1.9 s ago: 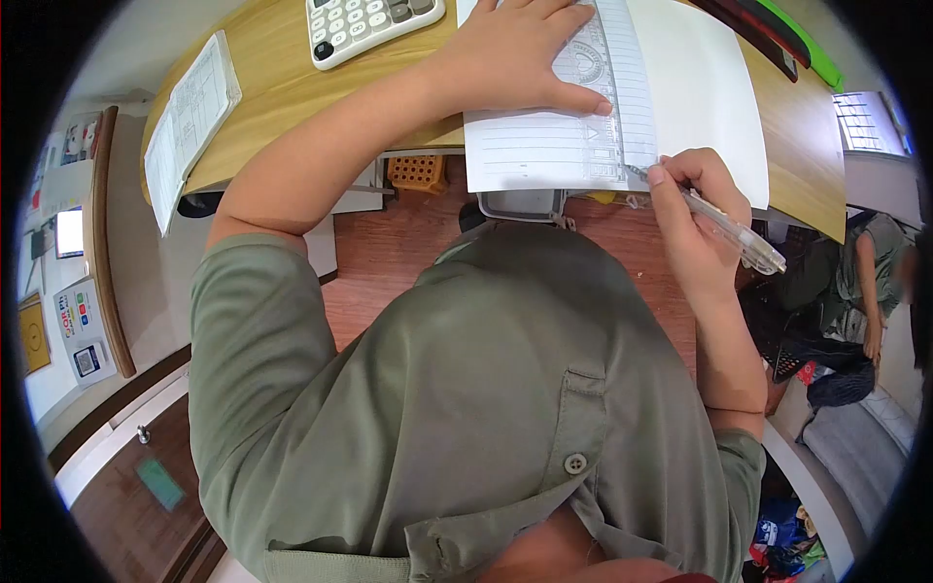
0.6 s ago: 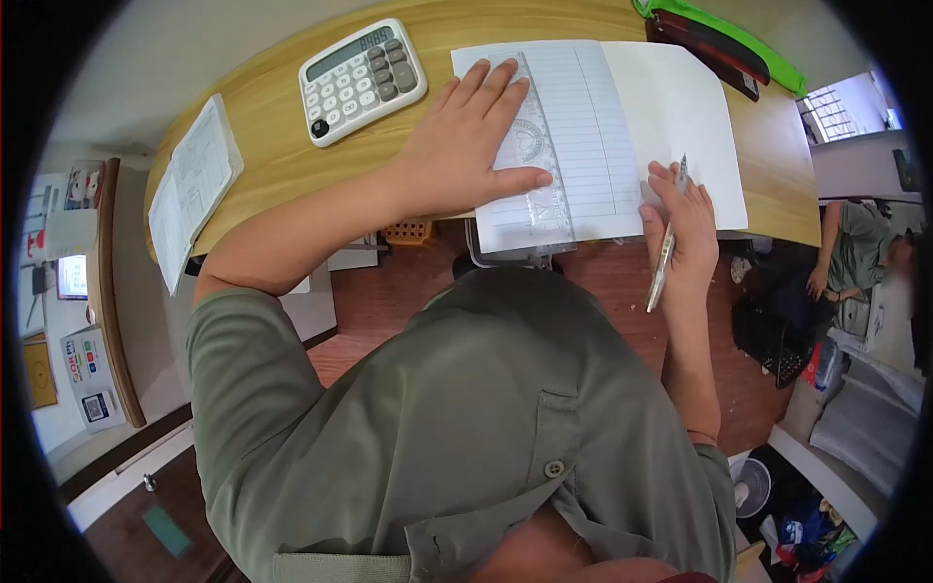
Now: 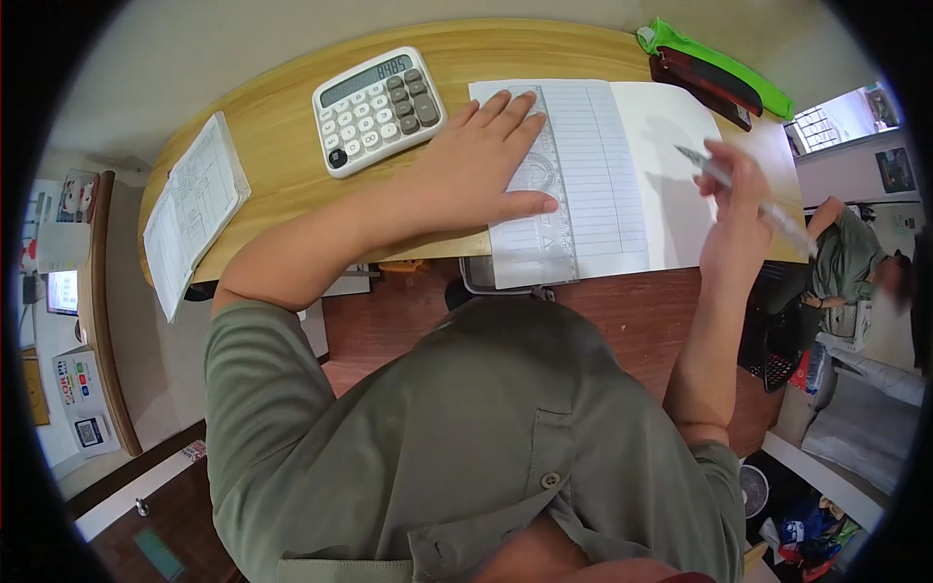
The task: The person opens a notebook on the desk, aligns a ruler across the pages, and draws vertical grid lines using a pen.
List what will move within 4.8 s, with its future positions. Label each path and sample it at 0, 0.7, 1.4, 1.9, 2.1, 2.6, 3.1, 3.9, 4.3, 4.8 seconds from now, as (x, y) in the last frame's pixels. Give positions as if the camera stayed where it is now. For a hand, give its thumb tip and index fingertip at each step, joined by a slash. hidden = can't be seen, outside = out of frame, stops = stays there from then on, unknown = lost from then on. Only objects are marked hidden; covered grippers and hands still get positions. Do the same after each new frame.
clear ballpoint pen: (748, 198) (658, 69) (646, 73) (636, 75) (641, 75) (627, 74) (623, 74) (618, 79) hidden hidden
right hand: (733, 150)/(711, 132) (612, 53)/(624, 69) (598, 62)/(610, 73) (586, 63)/(601, 75) (587, 60)/(601, 71) (574, 61)/(589, 73) (570, 65)/(585, 75) (578, 70)/(591, 78) stops

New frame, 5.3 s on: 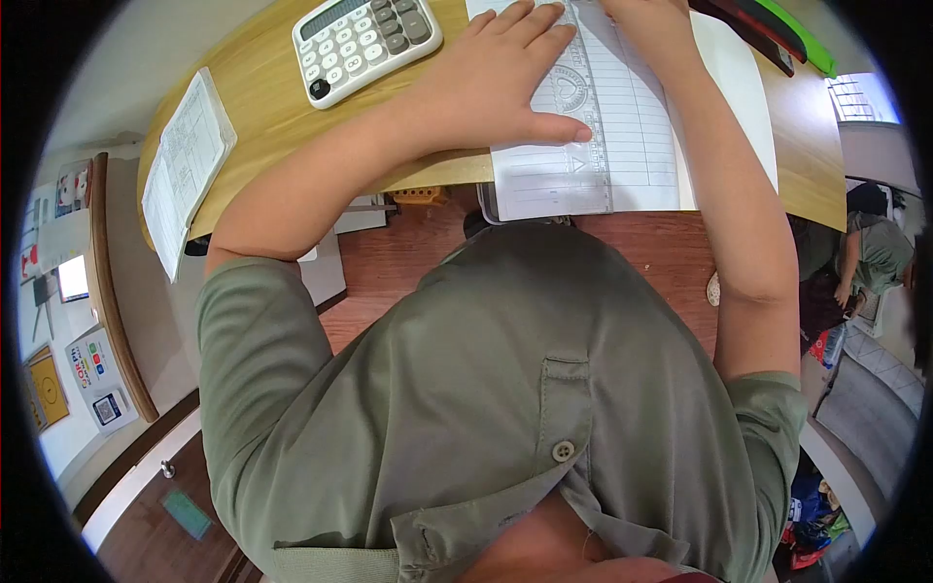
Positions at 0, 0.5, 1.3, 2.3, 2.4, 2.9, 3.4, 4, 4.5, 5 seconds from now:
clear ballpoint pen: hidden hidden hidden (704, 246) (697, 252) (686, 248) (676, 245) (673, 245) (717, 218) outside
right hand: outside outside outside (669, 191)/(674, 180) (656, 206)/(663, 198) unknown

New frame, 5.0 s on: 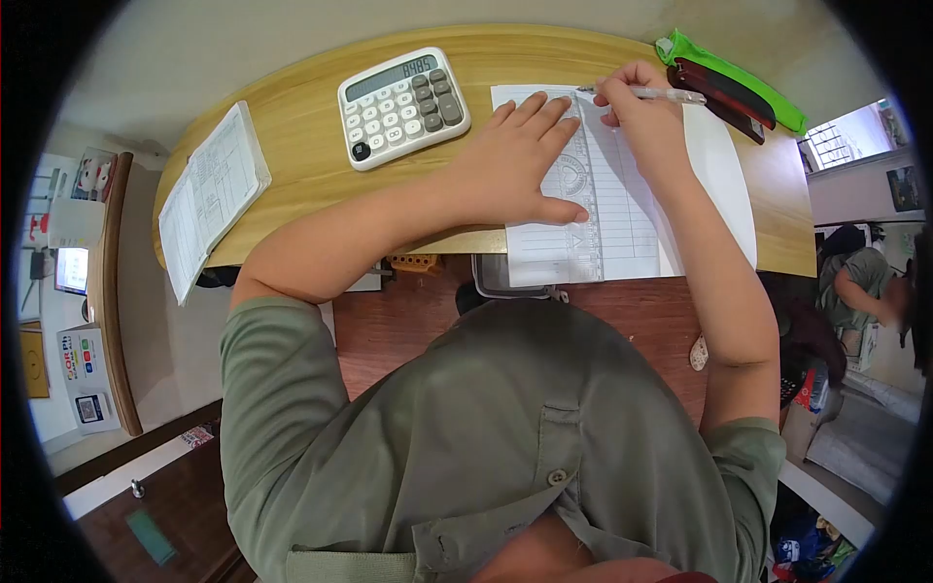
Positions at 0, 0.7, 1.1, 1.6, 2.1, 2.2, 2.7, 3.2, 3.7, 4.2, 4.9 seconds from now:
clear ballpoint pen: (644, 92) (640, 97) (638, 96) (636, 95) (663, 162) (668, 192) (672, 281) (672, 290) (770, 248) (761, 246) (752, 249)
right hand: (600, 76)/(604, 83) (598, 81)/(604, 90) (597, 81)/(603, 90) (594, 80)/(603, 90) (613, 147)/(624, 157) (617, 175)/(627, 183) (624, 254)/(638, 259) (623, 261)/(638, 265) (750, 204)/(741, 186) (754, 209)/(739, 183) (743, 212)/(728, 187)

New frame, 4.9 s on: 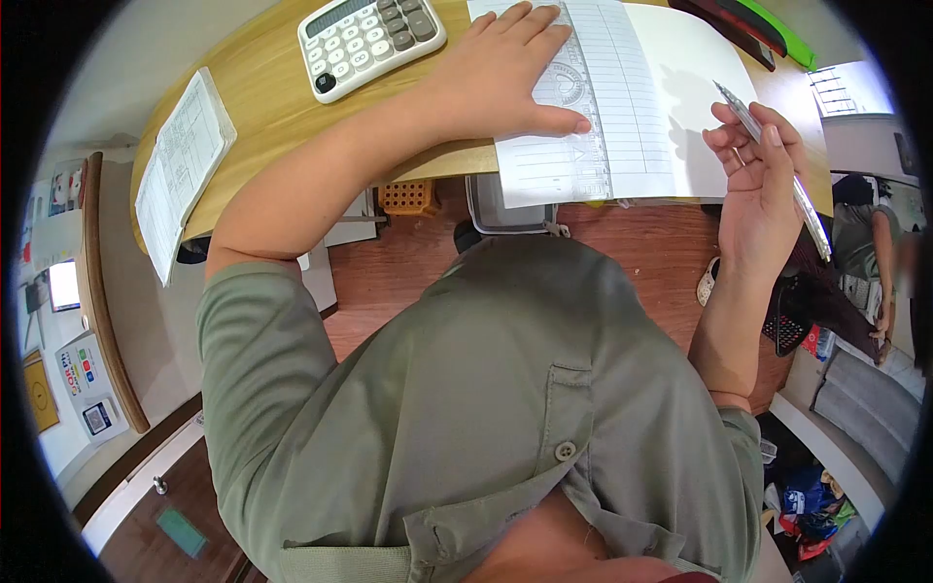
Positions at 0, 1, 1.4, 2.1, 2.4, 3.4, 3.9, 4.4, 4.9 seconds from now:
clear ballpoint pen: (780, 168) outside outside outside outside (628, 3) (640, 5) (647, 46) (681, 184)
transparent plastic ruler: (570, 92) (547, 91) hidden hidden hidden (552, 92) stops
left hand: (572, 119)/(553, 20) (548, 118)/(537, 22) unknown
right hand: (768, 125)/(748, 98) outside outside outside outside outside/(595, 4) outside/(594, 2) (600, 36)/(608, 44) (627, 161)/(643, 168)

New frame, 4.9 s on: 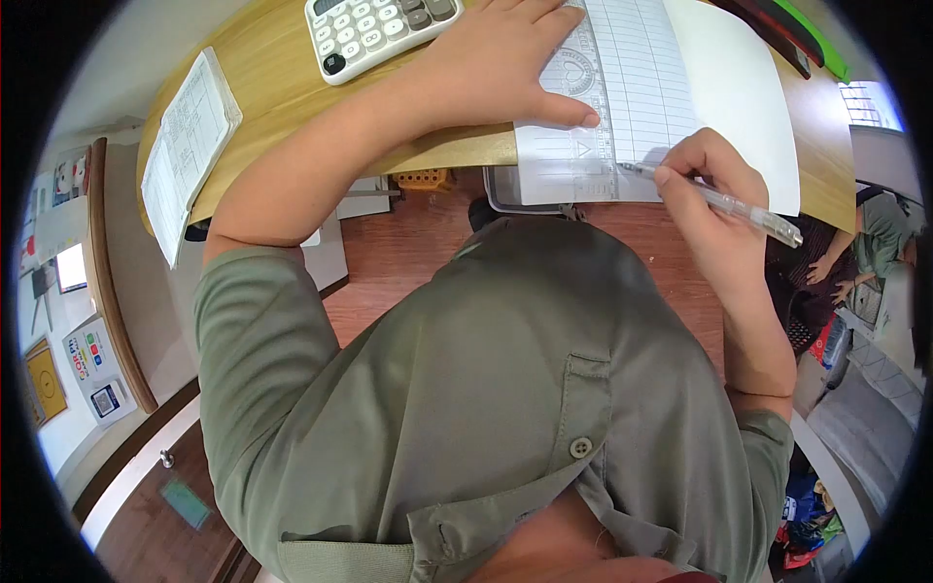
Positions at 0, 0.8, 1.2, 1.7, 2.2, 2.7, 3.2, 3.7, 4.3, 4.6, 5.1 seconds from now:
clear ballpoint pen: (714, 198) (756, 45) outside outside outside outside outside outside (662, 29) stops
transparent plastic ruler: (583, 83) (559, 80) (550, 77) (552, 76) (555, 76) (557, 76) stops
left hand: (571, 108)/(561, 4) (554, 107)/(551, 1) (548, 107)/outside unknown
right hand: (660, 167)/(676, 176) (705, 2)/outside outside outside outside outside outside outside (611, 20)/(624, 30) stops

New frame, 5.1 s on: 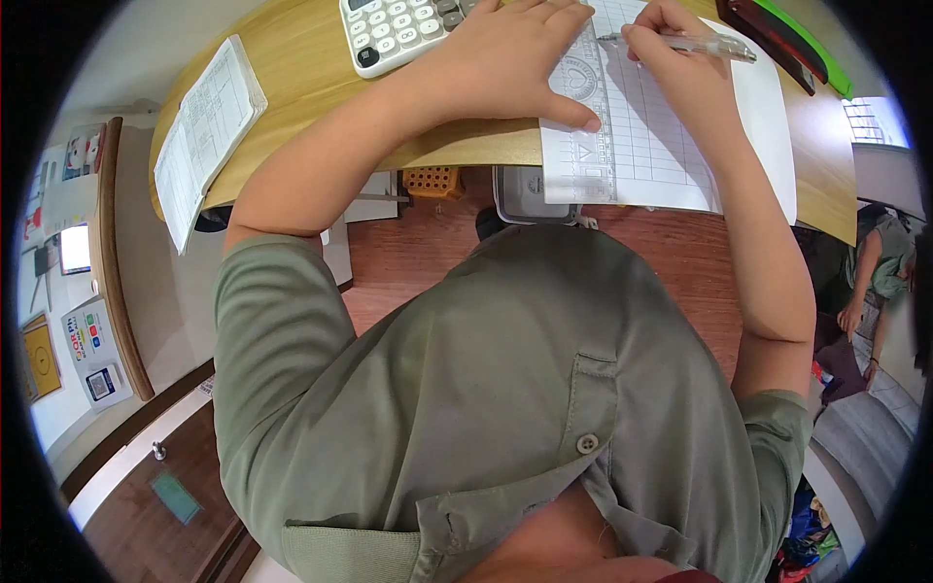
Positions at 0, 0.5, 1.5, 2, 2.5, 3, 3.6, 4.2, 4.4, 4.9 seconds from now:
clear ballpoint pen: (681, 42) (702, 130) (745, 167) (794, 153) (835, 216) (847, 228) (809, 197) (670, 271) (721, 293) (825, 256)
transparent plastic ruler: (583, 90) (584, 89) (569, 86) (555, 74) (549, 81) outside outside (755, 75) outside (689, 63)
open lined notebook: (671, 102) (671, 102) (671, 102) (671, 102) (667, 100) (641, 110) (621, 120) (600, 88) stops
left hand: (576, 111)/(568, 4) (577, 111)/(569, 1) (554, 97)/outside (549, 81)/outside (516, 163)/(546, 174) outside outside outside outside (639, 76)/(640, 57)
right hand: (636, 33)/(647, 43) (644, 109)/(659, 116) (706, 119)/(700, 101) (764, 106)/(749, 90) (814, 181)/(817, 173) (829, 193)/(837, 176) (781, 154)/(802, 152) (630, 240)/(662, 231) (684, 248)/(719, 243) (813, 211)/(826, 210)

